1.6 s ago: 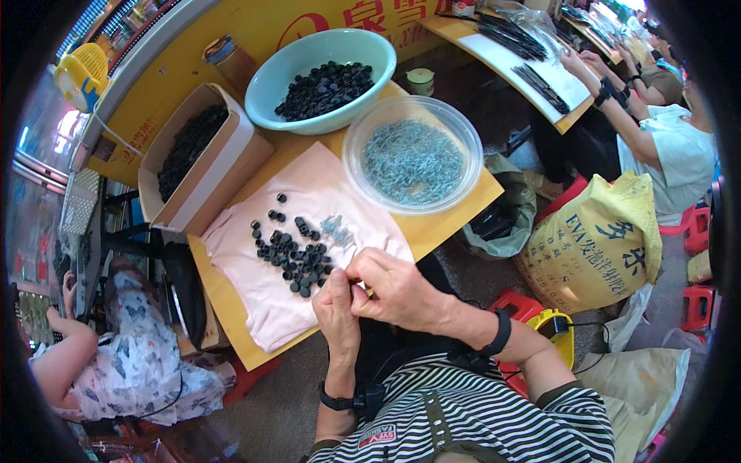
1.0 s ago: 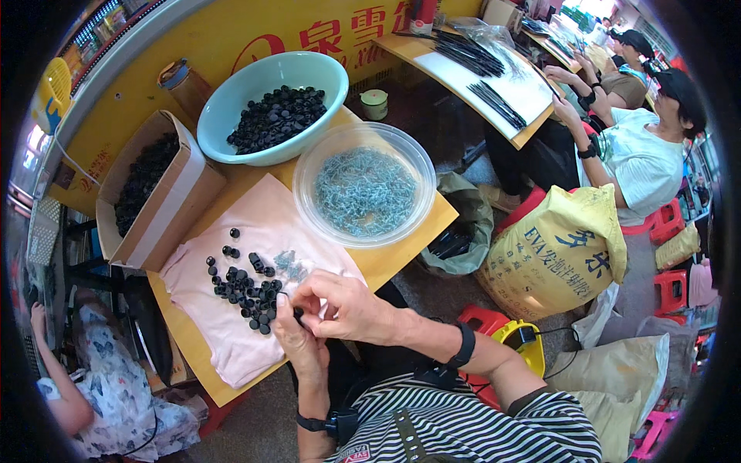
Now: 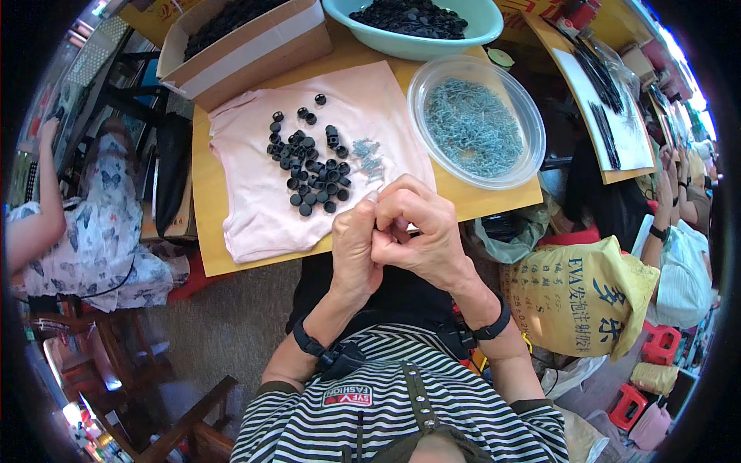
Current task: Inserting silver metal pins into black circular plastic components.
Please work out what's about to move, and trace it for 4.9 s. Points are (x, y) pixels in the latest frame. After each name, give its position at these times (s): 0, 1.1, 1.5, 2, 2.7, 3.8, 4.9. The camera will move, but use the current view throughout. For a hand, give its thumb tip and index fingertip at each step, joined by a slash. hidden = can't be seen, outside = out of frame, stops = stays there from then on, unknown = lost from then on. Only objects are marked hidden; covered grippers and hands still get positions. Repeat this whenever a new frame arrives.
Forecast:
black round plastic plug: hidden hidden (368, 224) (370, 223) (374, 222) (392, 206) (380, 201)
left hand: (359, 196)/(393, 220) (370, 198)/(379, 229) (355, 192)/(378, 225) (378, 209)/(375, 226) (361, 191)/(375, 218) (373, 218)/(374, 202) (354, 194)/(364, 199)
right hand: (379, 233)/(388, 224) (370, 234)/(379, 213) (367, 231)/(372, 211) (373, 238)/(379, 220) (368, 234)/(381, 220) (410, 207)/(395, 195) (395, 214)/(390, 189)

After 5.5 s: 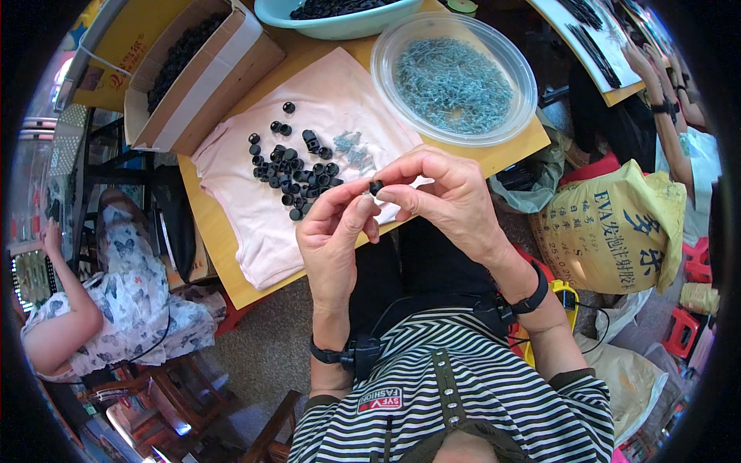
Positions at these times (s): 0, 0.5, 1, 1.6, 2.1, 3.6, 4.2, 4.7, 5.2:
black round plastic plug: (375, 186) (371, 188) (415, 155) (414, 164) (403, 189) (408, 180) (407, 180) (414, 175) (392, 200)
black round plastic cap: hidden hidden hidden (379, 198) (379, 200) (375, 197) (380, 198) (378, 207) (364, 206)
small silver metal pin: hidden hidden (401, 165) (398, 175) (391, 195) (392, 187) (394, 189) (402, 184) (378, 202)
left hand: (358, 198)/(363, 183) (352, 197)/(362, 187) (364, 204)/(361, 183) (383, 209)/(376, 176) (388, 211)/(372, 181) (373, 212)/(362, 185) (378, 214)/(363, 186) (381, 223)/(363, 198) (362, 221)/(347, 195)
right hand: (391, 191)/(384, 177) (388, 197)/(375, 176) (433, 154)/(408, 147) (435, 164)/(412, 154) (424, 191)/(406, 172) (428, 178)/(405, 171) (427, 179)/(406, 172) (433, 175)/(409, 165) (404, 210)/(398, 189)

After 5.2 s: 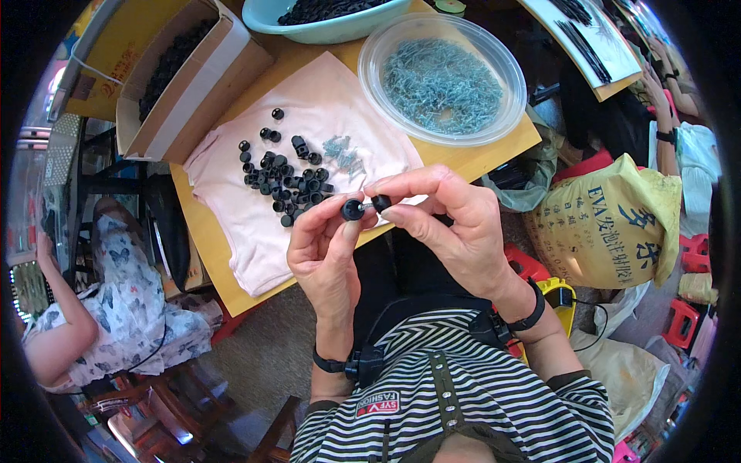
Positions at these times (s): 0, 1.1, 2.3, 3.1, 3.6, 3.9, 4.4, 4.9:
black round plastic plug: (381, 203) (381, 201) (373, 201) (372, 187) (365, 48) hidden hidden hidden
black round plastic cap: (353, 210) (371, 208) (369, 206) (369, 191) (362, 49) hidden hidden hidden
left hand: (352, 225)/(336, 199) (370, 221)/(356, 198) (370, 224)/(353, 204) (371, 209)/(346, 188) (240, 380)/(220, 369) outside outside (303, 233)/(307, 230)
right hand: (394, 212)/(387, 192) (395, 214)/(389, 191) (385, 222)/(378, 191) (380, 205)/(375, 175) (370, 64)/(371, 44) outside (348, 129)/(345, 125) (347, 130)/(347, 126)

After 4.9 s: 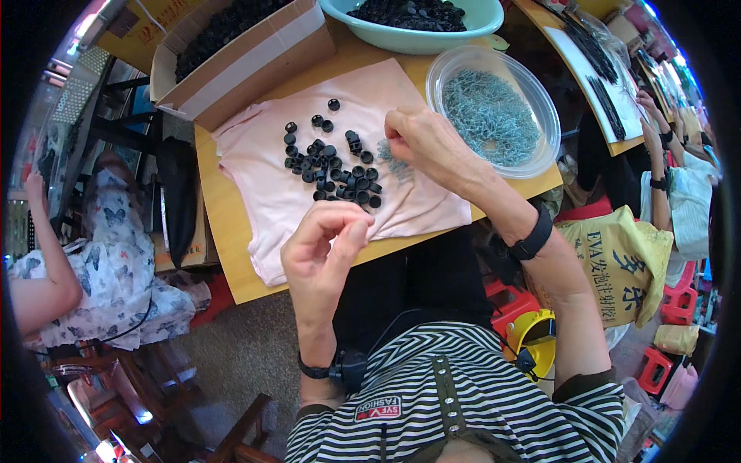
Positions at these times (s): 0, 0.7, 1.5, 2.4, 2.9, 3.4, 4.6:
small silver metal pin: hidden (406, 164) (386, 186) (389, 216) (386, 215) hidden (408, 217)
black round plastic plug: hidden hidden hidden (354, 128) (356, 134) (355, 128) (421, 206)
left hand: (362, 225)/(365, 224) (400, 171)/(399, 156) (379, 190)/(379, 191) (381, 224)/(380, 214) (379, 221)/(378, 214) unknown
right hand: (399, 137)/(400, 134) (417, 168)/(416, 162) (410, 175)/(413, 169) (374, 129)/(372, 123) (364, 134)/(357, 125) (366, 130)/(361, 121) (438, 217)/(423, 193)

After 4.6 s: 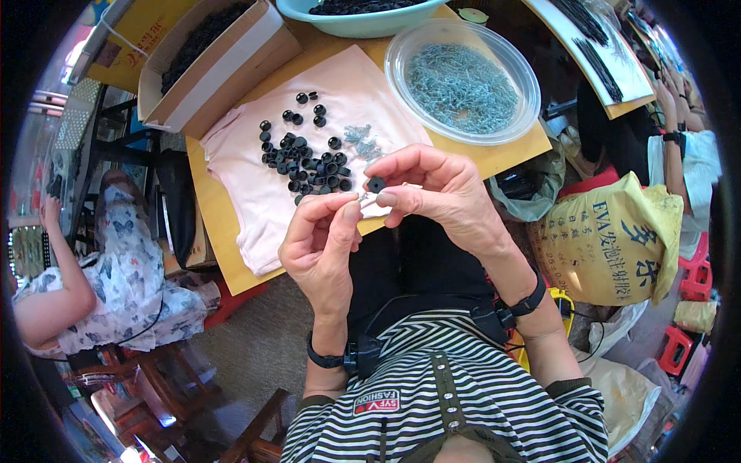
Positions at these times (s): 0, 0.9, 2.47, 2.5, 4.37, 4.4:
small silver metal pin: (364, 197) (366, 189) hidden hidden (402, 204) (402, 200)
black round plastic plug: (375, 184) (378, 191) (397, 172) (398, 173) (413, 207) (413, 204)
left hand: (350, 207)/(348, 196) (355, 196)/(352, 188) (359, 186)/(344, 170) (358, 189)/(345, 173) (403, 212)/(393, 191) (403, 209)/(395, 189)
right hand: (390, 192)/(376, 171) (392, 199)/(379, 178) (410, 171)/(388, 160) (411, 172)/(389, 161) (427, 204)/(410, 196) (426, 201)/(410, 194)

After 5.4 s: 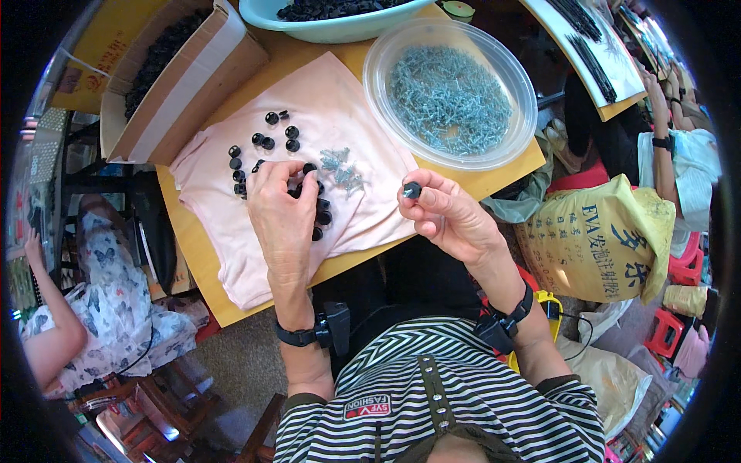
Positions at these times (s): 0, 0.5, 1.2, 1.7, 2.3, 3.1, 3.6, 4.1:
small silver metal pin: (406, 193) (357, 228) (393, 210) (406, 196) (393, 205) hidden hidden hidden
black round plastic plug: (412, 190) (366, 223) (407, 203) (413, 191) (403, 202) (398, 209) (391, 211) (383, 208)
black round plastic cap: (309, 170) (353, 198) (376, 219) (379, 208) (368, 210) (374, 214) stops
left hand: (309, 176)/(300, 169) (362, 214)/(342, 192) (377, 233)/(362, 203) (380, 225)/(365, 196) (365, 229)/(354, 198) (374, 231)/(357, 204) (372, 228)/(361, 203) (366, 222)/(360, 198)
right hand: (427, 192)/(403, 178) (383, 231)/(370, 210) (431, 205)/(406, 191) (432, 192)/(408, 176) (421, 214)/(407, 187) (413, 219)/(401, 193) (408, 221)/(398, 193) (406, 218)/(393, 193)

